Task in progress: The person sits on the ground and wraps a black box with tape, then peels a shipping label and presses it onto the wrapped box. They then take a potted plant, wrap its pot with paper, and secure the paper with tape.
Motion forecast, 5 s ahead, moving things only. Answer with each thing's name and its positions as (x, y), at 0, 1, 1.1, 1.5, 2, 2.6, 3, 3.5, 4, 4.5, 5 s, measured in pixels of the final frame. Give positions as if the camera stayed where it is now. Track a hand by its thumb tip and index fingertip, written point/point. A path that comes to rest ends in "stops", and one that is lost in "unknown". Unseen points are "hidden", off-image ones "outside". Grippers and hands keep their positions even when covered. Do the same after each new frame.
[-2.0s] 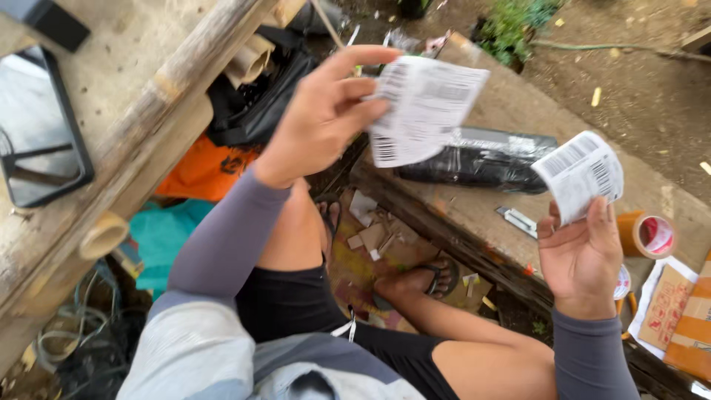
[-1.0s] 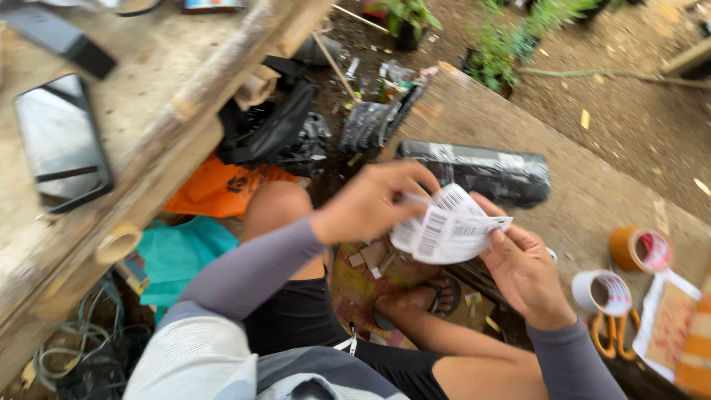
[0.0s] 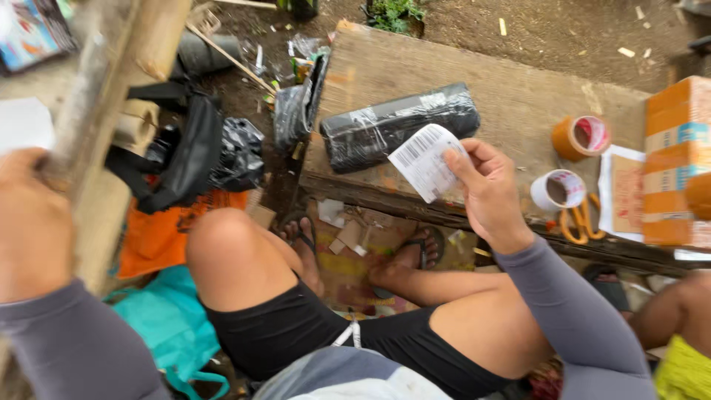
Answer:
white barcode shipping label: (429, 161) (403, 182) (402, 179) (433, 155) (428, 180) (425, 187) (425, 170) (394, 161) (387, 153) (388, 155) (405, 179)
left hand: (69, 178)/(69, 156) (382, 170)/(379, 167) (380, 168)/(379, 165) (397, 179)/(404, 179) (395, 181)/(401, 183) (397, 190)/(400, 192) (392, 182)/(397, 188) (396, 179)/(401, 180) (395, 179)/(398, 179) (394, 181)/(399, 180) (388, 176)/(385, 181)
right hand: (457, 157)/(453, 151) (439, 171)/(442, 164) (436, 172)/(439, 160) (439, 156)/(432, 143) (409, 190)/(408, 174) (408, 195)/(405, 178) (403, 191)/(442, 146) (402, 185)/(404, 166) (400, 193)/(396, 164) (401, 191)/(396, 166) (414, 174)/(411, 169)

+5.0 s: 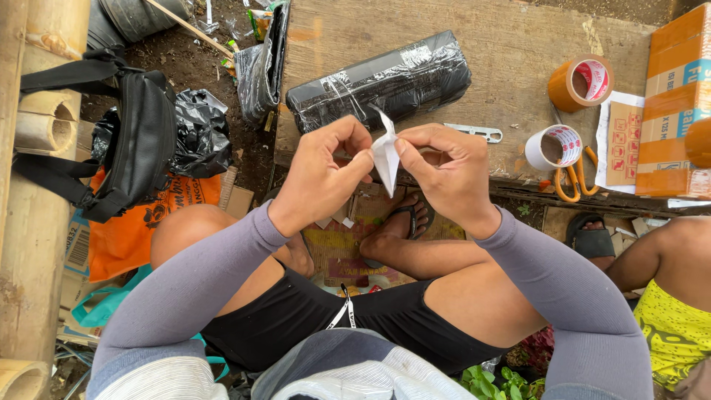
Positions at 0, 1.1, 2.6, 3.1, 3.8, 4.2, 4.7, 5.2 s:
white barcode shipping label: (390, 153) (428, 118) (475, 52) (486, 39) (493, 51) (370, 99) (375, 95) (366, 96)
black plastic-wrapped box: (379, 84) (379, 84) (379, 84) (375, 47) (375, 100) (370, 99) (369, 93) (369, 93)
white label backing paper: (380, 158) (297, 136) hidden hidden hidden hidden hidden hidden
left hand: (370, 152)/(367, 156) (269, 123)/(257, 132) (339, 153)/(353, 83) (337, 117)/(319, 38) (322, 127)/(333, 78) (316, 129)/(311, 79) (385, 171)/(369, 92) (406, 120)/(381, 53)
right hand: (399, 146)/(396, 141) (459, 110)/(454, 113) (510, 78)/(512, 73) (521, 65)/(518, 64) (524, 69)/(514, 69) (405, 90)/(404, 95) (399, 87)/(402, 90) (399, 77)/(404, 83)

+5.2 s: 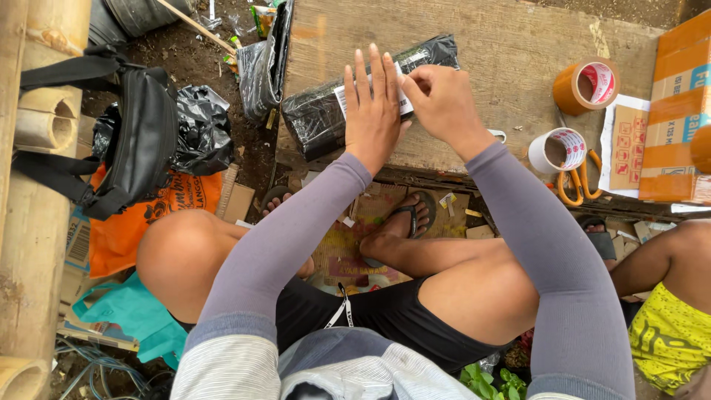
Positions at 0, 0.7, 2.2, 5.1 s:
left hand: (408, 120)/(384, 53) (324, 148)/(340, 96) (335, 141)/(331, 76) outside
right hand: (402, 78)/(406, 83) (368, 124)/(380, 65) (355, 143)/(356, 67) (459, 106)/(440, 90)

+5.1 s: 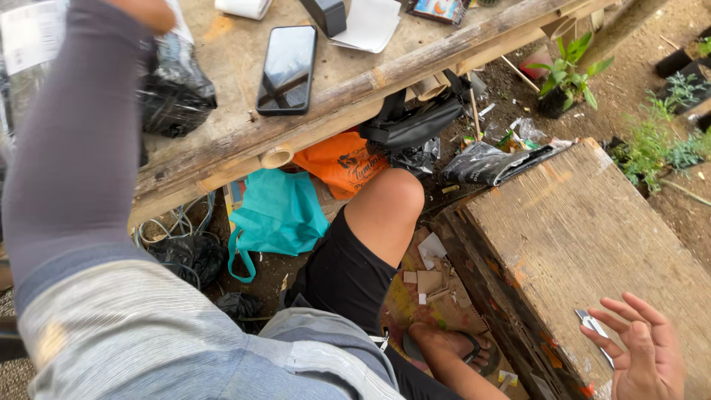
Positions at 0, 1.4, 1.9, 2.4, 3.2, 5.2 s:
right hand: (642, 320)/(630, 298) (555, 326)/(558, 333) (525, 352)/(542, 339) (536, 343)/(549, 327) (577, 333)/(583, 318) (556, 339)/(561, 324)

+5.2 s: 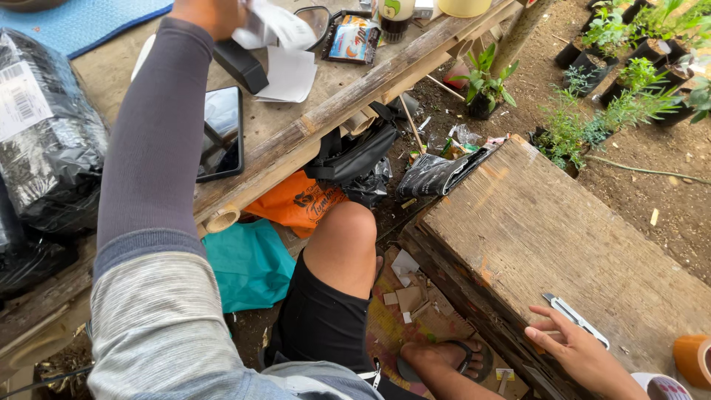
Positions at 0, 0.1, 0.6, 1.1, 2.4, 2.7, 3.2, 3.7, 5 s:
white barcode shipping label: hidden hidden hidden (520, 282) (538, 314) (542, 289) (547, 287) (542, 287) (463, 157)
left hand: (253, 25)/(249, 4) (261, 31)/(260, 8) (274, 108)/(280, 69) (521, 267)/(520, 256) (519, 298)/(533, 282) (520, 276)/(528, 258) (521, 275)/(530, 258) (520, 274)/(528, 256) (418, 163)/(430, 154)
right hand: (530, 329)/(532, 312) (530, 331)/(532, 313) (529, 333)/(530, 315) (525, 314)/(539, 271) (574, 310)/(568, 292) (577, 311)/(572, 302) unknown

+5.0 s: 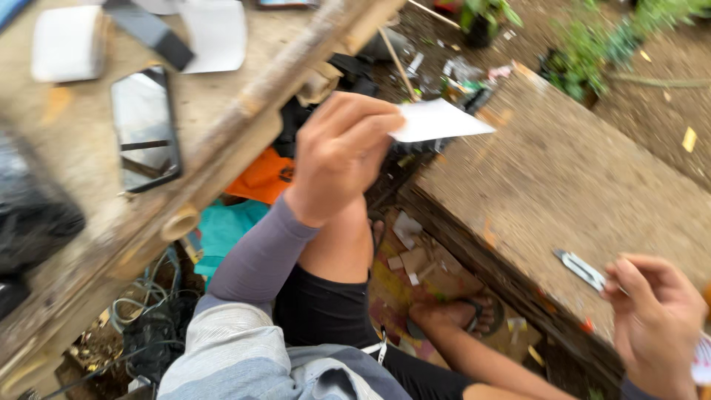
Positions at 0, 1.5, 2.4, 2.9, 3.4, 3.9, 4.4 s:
broad-leaved potted plant: (481, 19) (481, 19) (481, 19) (491, 35) (520, 34) (514, 64) (462, 189)
left hand: (383, 134)/(394, 123) (489, 275)/(506, 273) (491, 39)/(488, 44) (489, 31)/(487, 41) (512, 28)/(511, 8) (490, 58)/(496, 56) (437, 179)/(445, 178)
right hand: (624, 267)/(623, 268) (580, 228)/(578, 222) (555, 123)/(568, 115) (557, 122)/(569, 118) (562, 80)/(595, 53) (676, 70)/(647, 24) (500, 218)/(497, 192)

